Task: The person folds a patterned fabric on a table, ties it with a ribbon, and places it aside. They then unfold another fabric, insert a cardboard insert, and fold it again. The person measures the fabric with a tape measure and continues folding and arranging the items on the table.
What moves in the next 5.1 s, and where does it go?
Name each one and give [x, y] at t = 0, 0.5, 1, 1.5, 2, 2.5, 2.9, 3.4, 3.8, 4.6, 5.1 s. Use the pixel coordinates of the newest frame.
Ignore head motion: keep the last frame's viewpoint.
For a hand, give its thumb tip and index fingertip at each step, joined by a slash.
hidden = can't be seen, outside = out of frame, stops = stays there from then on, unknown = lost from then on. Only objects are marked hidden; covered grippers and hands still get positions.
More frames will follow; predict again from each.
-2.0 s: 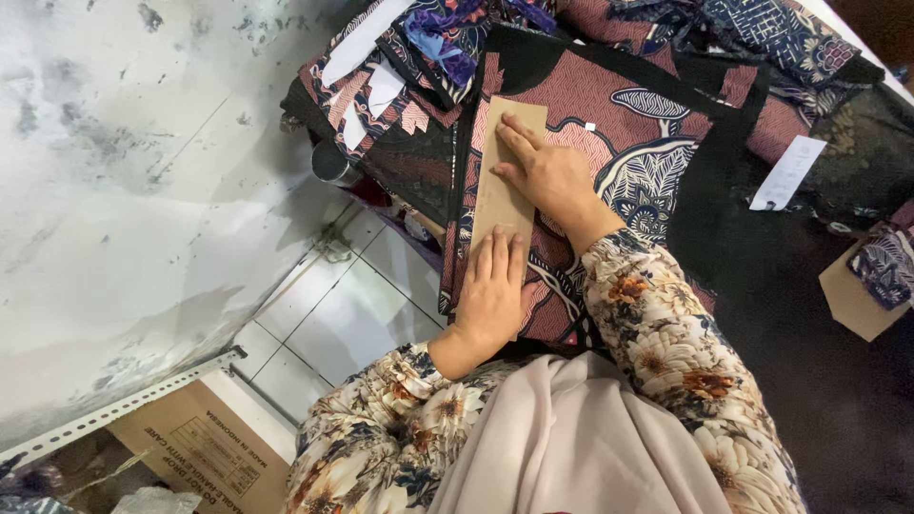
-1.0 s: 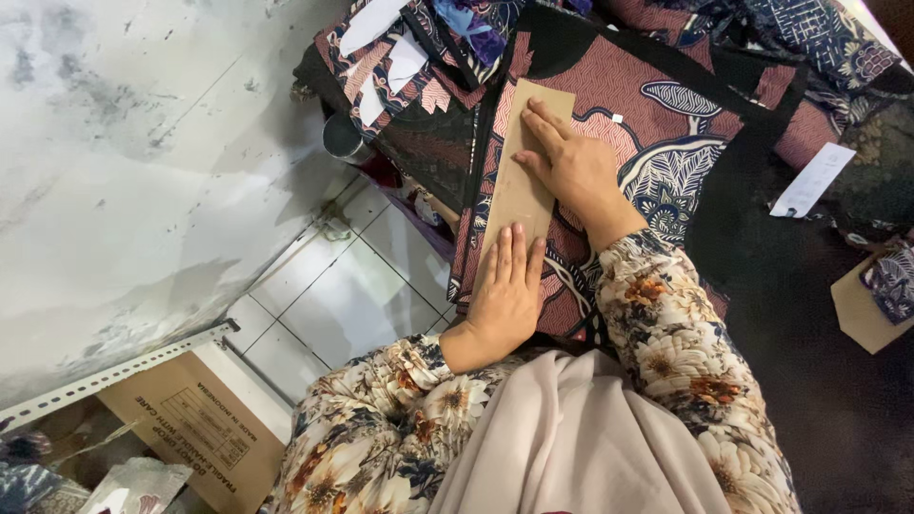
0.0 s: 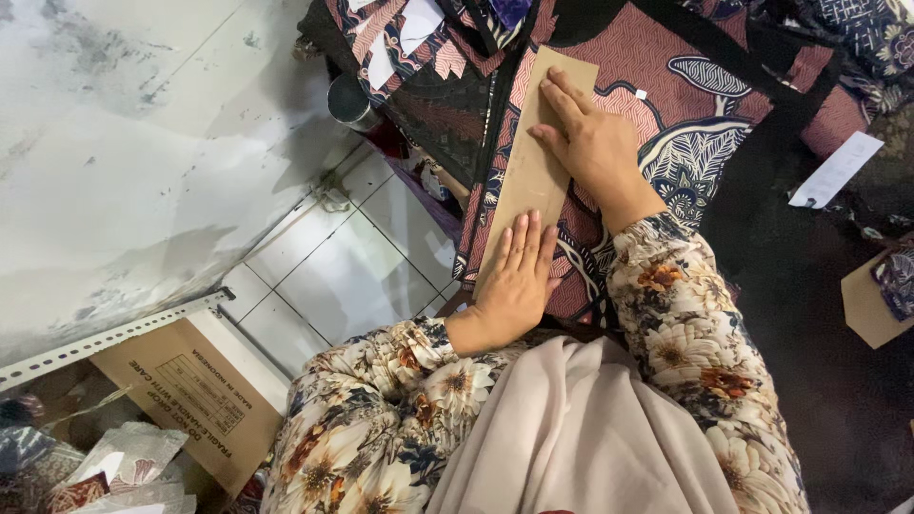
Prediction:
long brown cardboard strip: [536, 171] [538, 167] [539, 163] [546, 162] [537, 160] [537, 150] [543, 152] [574, 191] [579, 236] stops
round white tailor's chalk: hidden hidden hidden [696, 107] [503, 190] [535, 191] [561, 192] [595, 193] [650, 271] [636, 269] [637, 268]
left hand: [557, 280]/[548, 225] [550, 263]/[552, 222] [546, 253]/[551, 211] [548, 245]/[554, 203] [561, 259]/[548, 209] [563, 263]/[547, 216] [566, 261]/[550, 234] [549, 270]/[566, 226] [530, 269]/[571, 251] [533, 265]/[567, 246] [538, 266]/[573, 241]
right hand: [531, 131]/[549, 81] [534, 129]/[548, 79] [535, 130]/[550, 81] [683, 107]/[688, 68] [519, 195]/[507, 180] [511, 203]/[505, 188] [508, 220]/[504, 210] [607, 201]/[609, 191] [654, 273]/[659, 265] [640, 272]/[646, 263] [641, 272]/[649, 262]

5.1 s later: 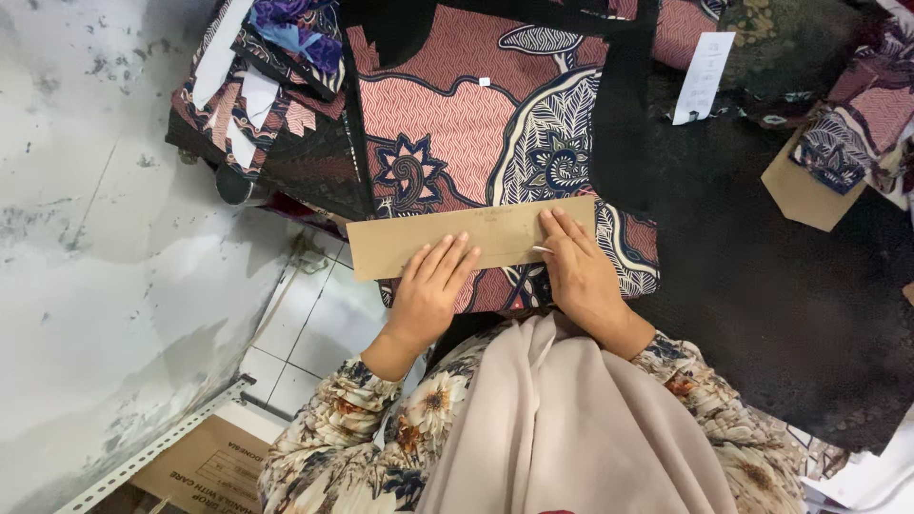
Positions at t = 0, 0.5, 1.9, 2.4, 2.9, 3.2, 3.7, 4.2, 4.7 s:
long brown cardboard strip: [473, 237] [470, 240] [466, 240] [468, 236] [465, 241] [494, 255] [631, 201] [803, 132] [770, 46]
round white tailor's chalk: [541, 248] [538, 249] hidden hidden hidden [813, 239] [907, 274] stops
left hand: [455, 282]/[473, 247] [497, 285]/[495, 241] [503, 288]/[494, 241] [502, 283]/[488, 245] [482, 274]/[473, 241] [458, 262]/[442, 229] [573, 217]/[576, 195] [767, 114]/[794, 81] [782, 4]/outside
right hand: [547, 250]/[548, 239] [544, 251]/[543, 234] [502, 228]/[495, 208] [436, 226]/[432, 211] [551, 209]/[548, 200] [818, 235]/[833, 222] [913, 275]/outside [912, 278]/outside [913, 275]/outside

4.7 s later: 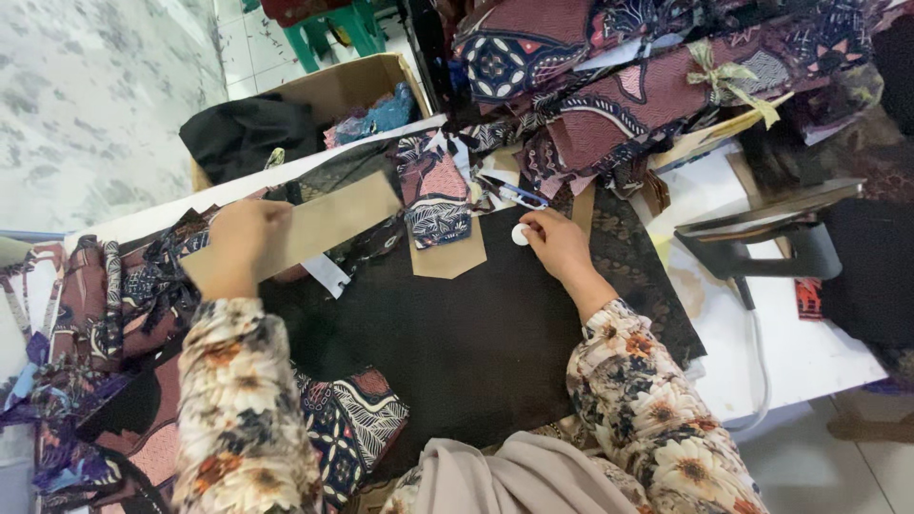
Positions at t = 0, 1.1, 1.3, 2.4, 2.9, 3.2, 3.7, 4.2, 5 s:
long brown cardboard strip: [296, 233] [372, 207] [392, 203] [380, 190] stops
round white tailor's chalk: [521, 234] [521, 232] [521, 231] hidden hidden [511, 216] stops
small measuring strip: hidden hidden hidden hidden hidden hidden [504, 232] [271, 467] [235, 470]
small batik fabric pocket piece: [436, 198] [462, 197] [474, 182] stops
left hand: [281, 214]/[288, 203] [382, 186]/[384, 182] [398, 185]/[399, 179] [545, 249]/[551, 210] [571, 204]/[576, 178] [489, 254]/[486, 226] outside/[121, 498] [303, 468]/[313, 444] outside
right hand: [524, 230]/[523, 220] [523, 226]/[524, 217] [525, 226]/[526, 217] [562, 214]/[583, 189] [590, 208]/[601, 188] [593, 208]/[607, 186] [518, 251]/[519, 249] outside [266, 442]/[254, 444]

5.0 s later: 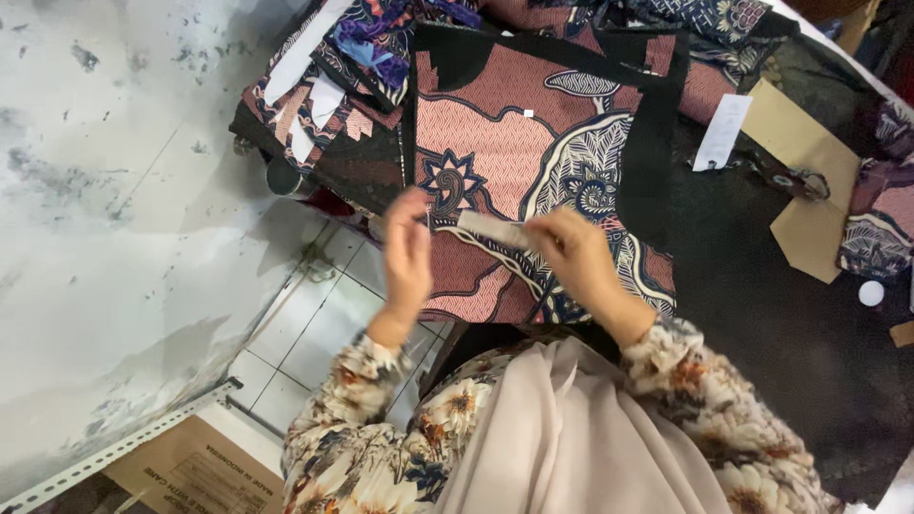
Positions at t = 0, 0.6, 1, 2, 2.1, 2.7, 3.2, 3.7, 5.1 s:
small measuring strip: [496, 230] [471, 215] [470, 216] [471, 215] [469, 215] [469, 217] [468, 216] stops
left hand: [423, 225]/[423, 208] [427, 222]/[423, 189] [437, 223]/[424, 190] [436, 220]/[425, 187] [436, 221]/[425, 188] [435, 223]/[424, 188] [435, 222]/[425, 188] [435, 223]/[425, 188] [472, 242]/[472, 210]
right hand: [543, 240]/[531, 230] [505, 203]/[496, 201] [502, 203]/[494, 198] [507, 211]/[505, 202] [507, 210]/[504, 202] [507, 214]/[503, 205] [505, 212]/[502, 204] [504, 211]/[503, 203] [503, 204]/[503, 195]

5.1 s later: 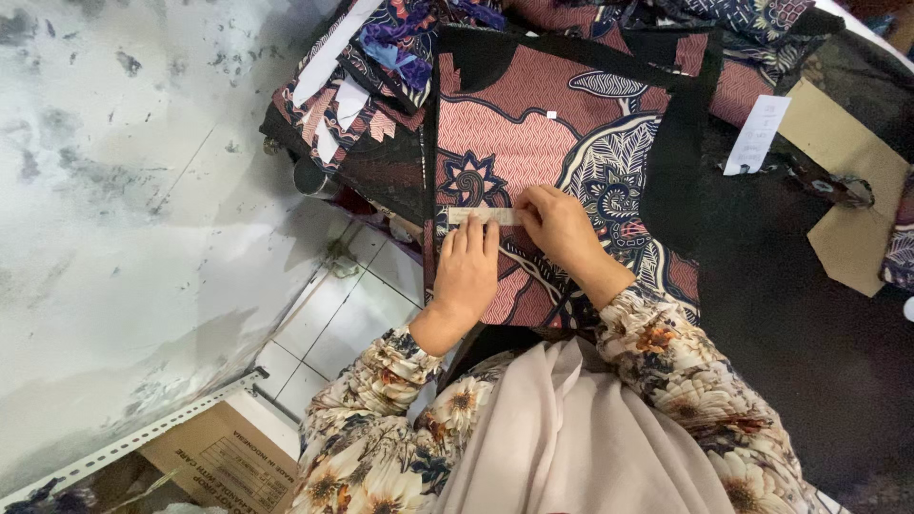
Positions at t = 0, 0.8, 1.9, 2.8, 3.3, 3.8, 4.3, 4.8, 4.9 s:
round white tailor's chalk: [910, 308] [910, 308] [882, 281] [498, 231] [496, 237] [500, 234] [519, 238] [622, 318] [624, 335]
small measuring strip: [486, 217] [482, 228] [477, 234] [451, 227] [433, 188] [436, 174] [446, 171] [593, 287] [631, 331]
left hand: [489, 251]/[489, 218] [520, 285]/[485, 228] [484, 260]/[482, 228] [486, 258]/[480, 228] [452, 198]/[437, 196] [448, 182]/[438, 180] [450, 180]/[442, 178] [556, 277]/[548, 270] [589, 320]/[585, 307]
right hand: [521, 213]/[521, 203] outside [864, 273]/[888, 268] [507, 234]/[511, 219] [503, 241]/[509, 224] [505, 237]/[512, 222] [523, 239]/[531, 225] [623, 317]/[632, 309] [621, 331]/[628, 320]

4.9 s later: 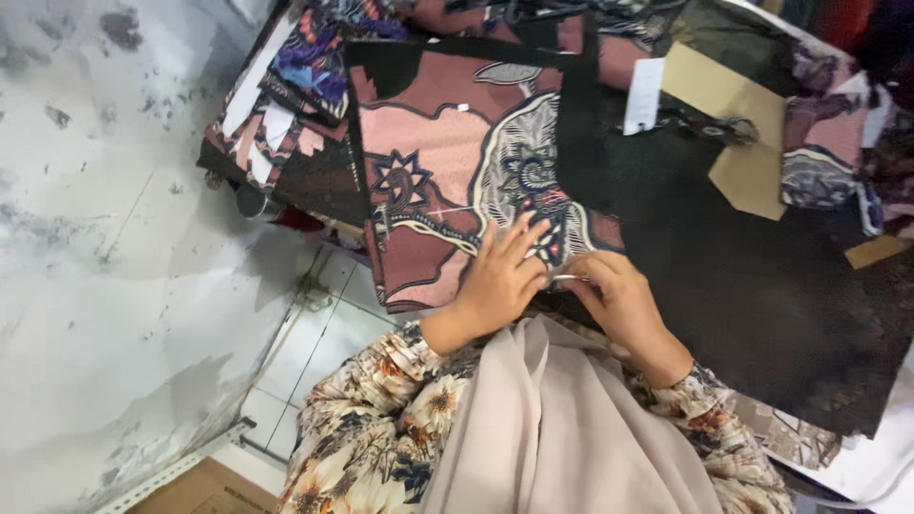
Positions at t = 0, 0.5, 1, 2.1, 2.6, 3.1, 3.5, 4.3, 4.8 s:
round white tailor's chalk: [566, 277] [851, 288] outside hidden hidden hidden hidden hidden hidden
small measuring strip: [566, 268] [809, 262] outside [899, 262] [874, 261] stops
large maroon batik fabric panel: [474, 178] [474, 178] [474, 178] [474, 178] [453, 186] [450, 191] [451, 193] [415, 138] [425, 156]
small batik fabric pocket piece: [823, 150] [823, 150] [823, 150] [823, 150] [823, 150] [823, 150] [823, 150] [823, 150] [768, 161]
left hand: [541, 278]/[535, 267] [546, 289]/[548, 240] [544, 292]/[545, 246] [539, 284]/[543, 239] [375, 135]/[337, 126] [384, 130]/[355, 96] [388, 133]/[362, 111] [406, 143]/[379, 92] [497, 205]/[494, 170]
right hand: [569, 280]/[572, 267] [860, 285]/[858, 284] outside outside [693, 213]/[703, 207] [619, 213]/[628, 192] [617, 215]/[625, 194] [654, 213]/[666, 201] [799, 189]/[797, 182]

